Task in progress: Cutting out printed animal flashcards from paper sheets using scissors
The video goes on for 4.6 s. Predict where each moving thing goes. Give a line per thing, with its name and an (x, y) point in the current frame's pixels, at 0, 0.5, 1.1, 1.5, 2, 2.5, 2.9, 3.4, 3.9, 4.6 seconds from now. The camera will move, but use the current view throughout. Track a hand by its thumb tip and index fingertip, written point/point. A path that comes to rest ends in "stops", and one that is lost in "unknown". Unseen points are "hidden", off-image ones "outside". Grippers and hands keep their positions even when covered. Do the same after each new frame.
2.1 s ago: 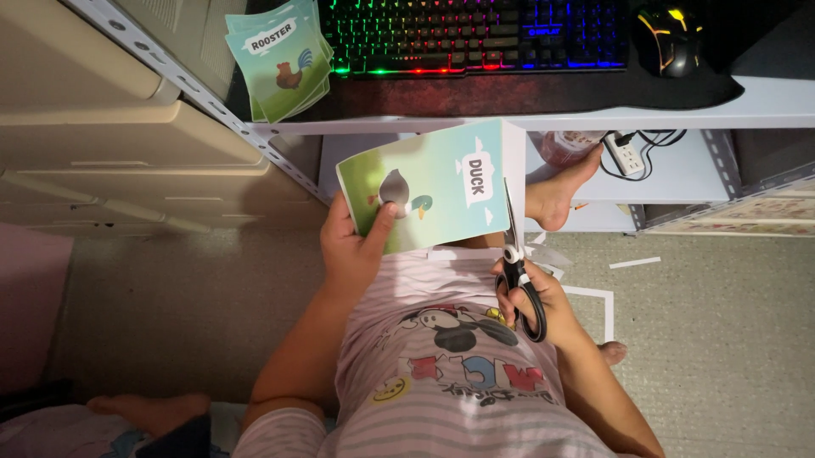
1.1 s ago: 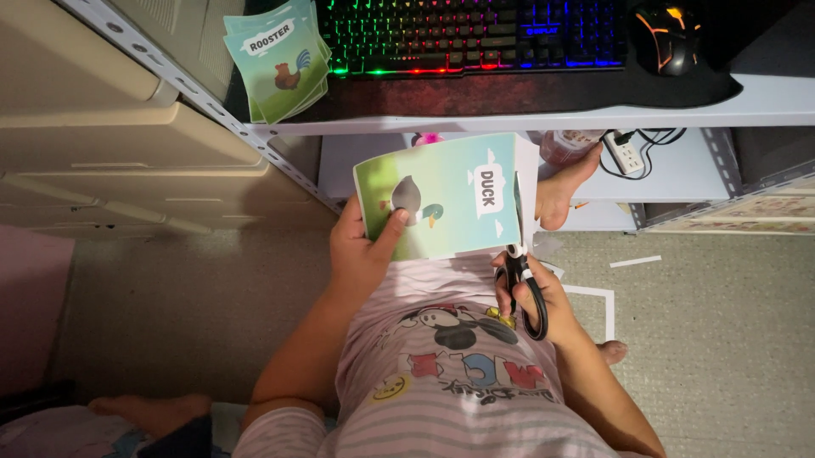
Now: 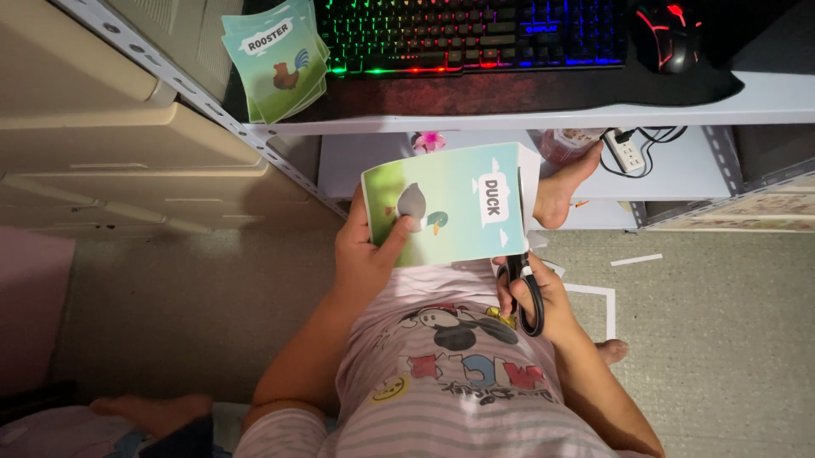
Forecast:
duck flashcard: (446, 205) (452, 213) (458, 220) (466, 236) (467, 237) (464, 244) (460, 245) (452, 244) (444, 243) (409, 201)
black-handled scissors: (520, 260) (525, 268) (536, 263) (547, 251) (545, 251) (548, 249) (543, 251) (541, 257) (538, 265) (531, 274)
left hand: (408, 225)/(375, 179) (420, 218)/(386, 169) (423, 244)/(406, 219) (427, 249)/(415, 232) (427, 248)/(416, 234) (430, 257)/(421, 240) (423, 250)/(416, 232) (414, 242)/(403, 228) (405, 237)/(401, 226) (380, 210)/(373, 196)
right hand: (514, 285)/(495, 263) (516, 279)/(495, 261) (523, 279)/(504, 272) (546, 279)/(514, 260) (544, 279)/(512, 261) (547, 274)/(520, 265) (545, 281)/(521, 281) (542, 292)/(519, 272) (537, 299)/(521, 277) (535, 293)/(534, 276)

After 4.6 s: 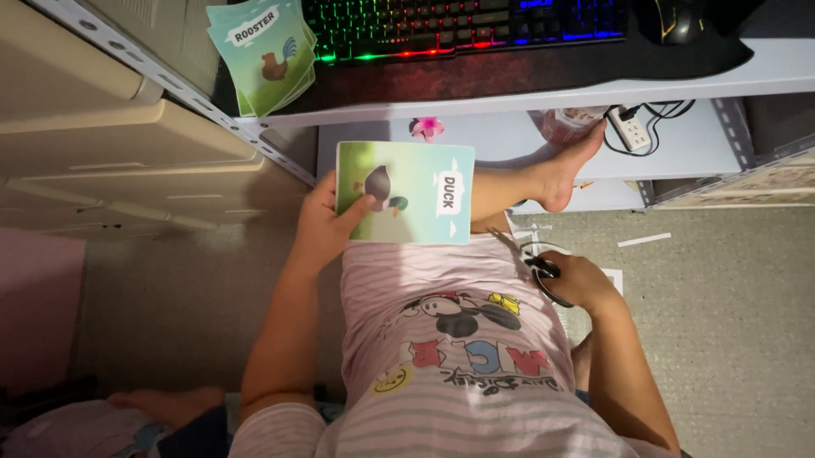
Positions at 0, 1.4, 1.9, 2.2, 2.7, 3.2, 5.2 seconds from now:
black-handled scissors: (534, 261) (519, 254) (520, 249) (521, 249) (521, 248) (536, 247) (569, 205)
left hand: (374, 202)/(367, 189) (379, 199)/(370, 188) (377, 199)/(369, 190) (378, 199)/(371, 188) (378, 200)/(370, 187) (376, 199)/(368, 189) (340, 261)/(355, 196)
right hand: (537, 280)/(536, 263) (518, 276)/(526, 255) (524, 273)/(529, 251) (526, 273)/(529, 251) (526, 273)/(530, 249) (540, 268)/(548, 250) (565, 233)/(560, 214)

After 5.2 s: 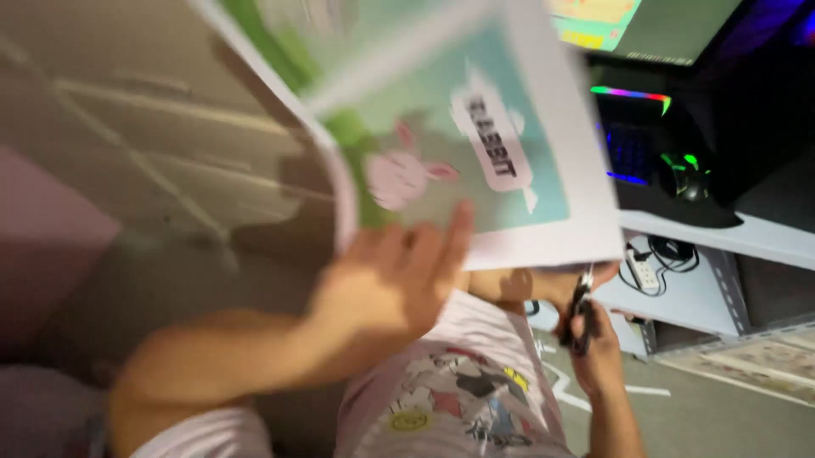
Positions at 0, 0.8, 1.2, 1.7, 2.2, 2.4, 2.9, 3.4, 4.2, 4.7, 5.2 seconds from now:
black-handled scissors: (582, 299) (543, 289) (535, 289) (573, 317) (536, 320) (541, 319) (539, 323) (539, 322) (540, 325) (541, 324) (547, 328)
goat and rabbit printed sheet: (414, 108) (448, 268) (449, 267) (452, 238) (452, 220) (453, 224) (453, 223) (453, 227) (453, 226) (454, 228) (462, 232)
left hand: (432, 252)/(461, 210) (472, 287)/(455, 266) (396, 247)/(390, 232) (365, 226)/(369, 233) (361, 229)/(366, 235) (358, 232)/(363, 239) (360, 230)/(365, 237) (357, 232)/(363, 237) (354, 233)/(359, 237) (355, 234)/(360, 238) (364, 233)/(368, 240)
right hand: (576, 321)/(573, 306) (507, 290)/(528, 294) (496, 296)/(517, 296) (558, 332)/(546, 323) (526, 362)/(516, 310) (533, 360)/(520, 310) (531, 365)/(518, 315) (538, 361)/(517, 321) (541, 360)/(517, 329) stops

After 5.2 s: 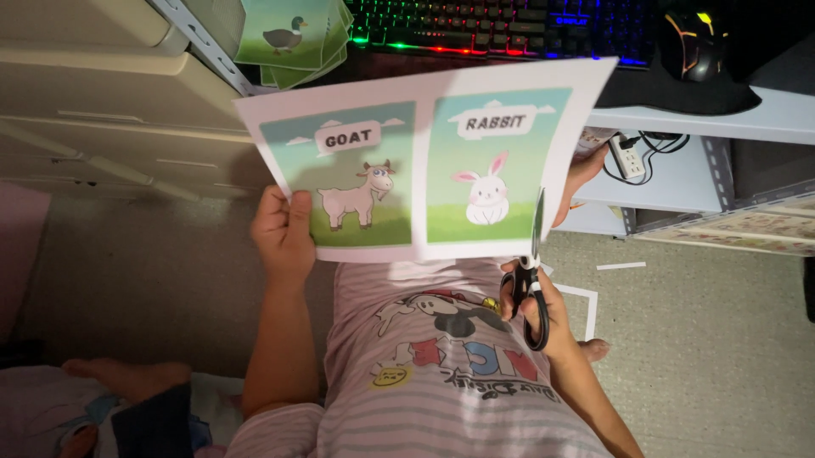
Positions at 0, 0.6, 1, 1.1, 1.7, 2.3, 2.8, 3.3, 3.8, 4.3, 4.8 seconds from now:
black-handled scissors: (530, 266) (535, 265) (533, 267) (533, 268) (542, 272) (542, 273) (544, 272) (554, 268) (551, 267) (559, 266) (568, 268)
goat and rabbit printed sheet: (420, 168) (427, 172) (428, 174) (428, 175) (432, 190) (431, 190) (433, 190) (446, 197) (443, 198) (449, 191) (454, 205)
left hand: (298, 193)/(307, 199) (303, 194)/(313, 202) (303, 197)/(312, 203) (302, 199)/(312, 205) (304, 205)/(313, 211) (303, 206)/(312, 212) (307, 206)/(315, 213) (316, 210)/(324, 215) (316, 211)/(323, 216) (321, 210)/(328, 216) (326, 212)/(335, 218)
right hand: (527, 303)/(503, 267) (529, 299)/(505, 264) (519, 293)/(506, 265) (511, 290)/(506, 264) (516, 293)/(511, 271) (516, 292)/(509, 278) (518, 290)/(512, 282) (526, 290)/(524, 280) (522, 287)/(521, 284) (528, 291)/(529, 273) (537, 287)/(535, 255)

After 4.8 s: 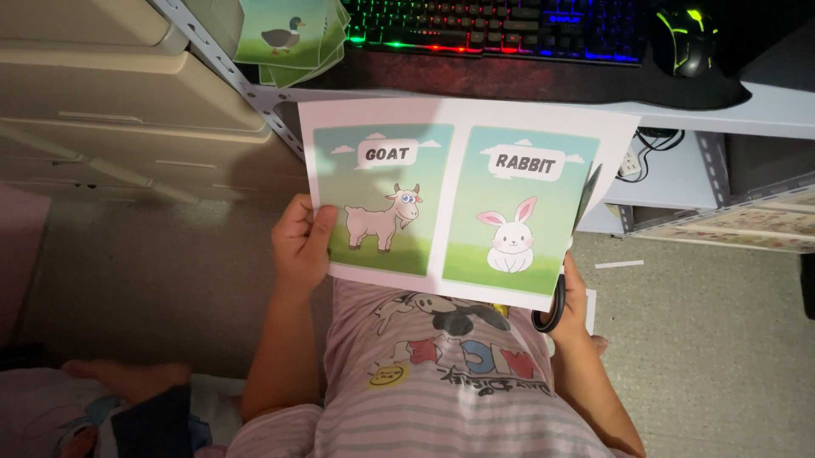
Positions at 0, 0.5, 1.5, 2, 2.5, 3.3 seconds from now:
black-handled scissors: (564, 260) (564, 261) (575, 256) (577, 252) (528, 230) (508, 252)
goat and rabbit printed sheet: (451, 198) (452, 198) (458, 205) (458, 210) (449, 176) (400, 185)
left hand: (325, 206)/(333, 212) (326, 208)/(333, 214) (333, 211)/(338, 219) (332, 210)/(338, 216) (381, 245)/(401, 225) (372, 269)/(364, 248)
right hand: (534, 278)/(532, 248) (531, 274)/(534, 246) (545, 268)/(546, 243) (548, 259)/(548, 237) (502, 233)/(509, 212) (484, 277)/(483, 257)

